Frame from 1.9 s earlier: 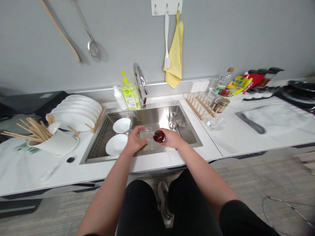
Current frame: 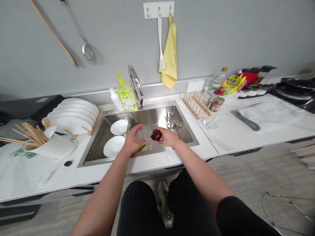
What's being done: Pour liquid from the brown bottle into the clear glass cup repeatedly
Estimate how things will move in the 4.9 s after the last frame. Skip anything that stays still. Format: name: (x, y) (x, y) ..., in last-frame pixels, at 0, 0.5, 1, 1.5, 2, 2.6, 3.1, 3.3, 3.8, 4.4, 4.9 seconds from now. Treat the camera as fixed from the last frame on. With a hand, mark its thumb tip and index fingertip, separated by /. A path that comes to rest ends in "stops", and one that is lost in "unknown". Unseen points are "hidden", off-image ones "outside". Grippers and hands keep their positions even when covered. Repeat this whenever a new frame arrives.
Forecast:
clear square bottle: (143, 134) (144, 131) (144, 129) (144, 129) (144, 127) stops
left hand: (147, 138)/(143, 126) (147, 136)/(143, 122) (147, 135)/(144, 121) (148, 134)/(144, 119) (148, 133)/(145, 118) stops
right hand: (158, 142)/(154, 132) (158, 140)/(155, 127) stops

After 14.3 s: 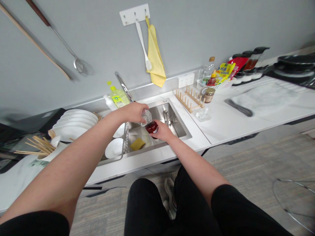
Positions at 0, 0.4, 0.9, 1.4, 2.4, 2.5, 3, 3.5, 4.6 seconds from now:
clear square bottle: (147, 117) (147, 117) (147, 117) (147, 117) (147, 117) (147, 117) (146, 117) (140, 119) (119, 156)
left hand: (145, 122)/(148, 109) (145, 122)/(149, 110) (145, 122)/(149, 110) (145, 122)/(149, 110) (146, 122)/(150, 111) (146, 123)/(150, 110) (146, 122)/(148, 110) (143, 125)/(141, 113) (121, 162)/(116, 152)
right hand: (150, 135)/(151, 122) (150, 135)/(151, 122) (150, 135)/(151, 123) (150, 135)/(151, 123) (150, 135)/(151, 122) (150, 135)/(151, 122) (150, 135)/(151, 122) (150, 135)/(151, 121) (151, 133)/(156, 115)

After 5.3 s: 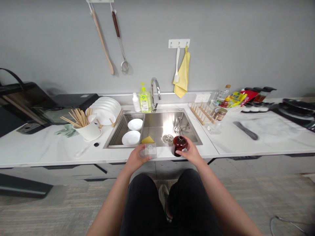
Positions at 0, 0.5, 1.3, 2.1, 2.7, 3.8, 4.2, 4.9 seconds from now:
white pump top with tube: (82, 151) (82, 151) (82, 151) (80, 151) (130, 144) hidden hidden hidden
left hand: (150, 157)/(146, 146) (150, 156)/(147, 145) (133, 152)/(131, 142) (81, 152)/(76, 154) (131, 144)/(130, 143) (151, 142)/(146, 138) (150, 144)/(148, 138) (151, 146)/(150, 141)
right hand: (175, 151)/(180, 137) (179, 153)/(186, 135) (145, 156)/(148, 144) stops

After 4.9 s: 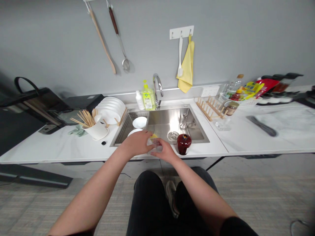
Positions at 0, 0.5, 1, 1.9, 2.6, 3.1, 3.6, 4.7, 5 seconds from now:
clear square bottle: (155, 147) (154, 147) (155, 146) (93, 145) stops
white pump top with tube: hidden (150, 143) (149, 142) (84, 143) stops
left hand: (153, 144)/(153, 139) (149, 144)/(154, 143) (151, 144)/(152, 140) (91, 147)/(83, 138) unknown
right hand: (150, 154)/(153, 141) (151, 154)/(153, 141) (151, 153)/(153, 140) (152, 151)/(152, 140) (153, 151)/(152, 142) (153, 151)/(152, 143) (153, 151)/(152, 146) (218, 127)/(235, 124) (222, 130)/(234, 128)

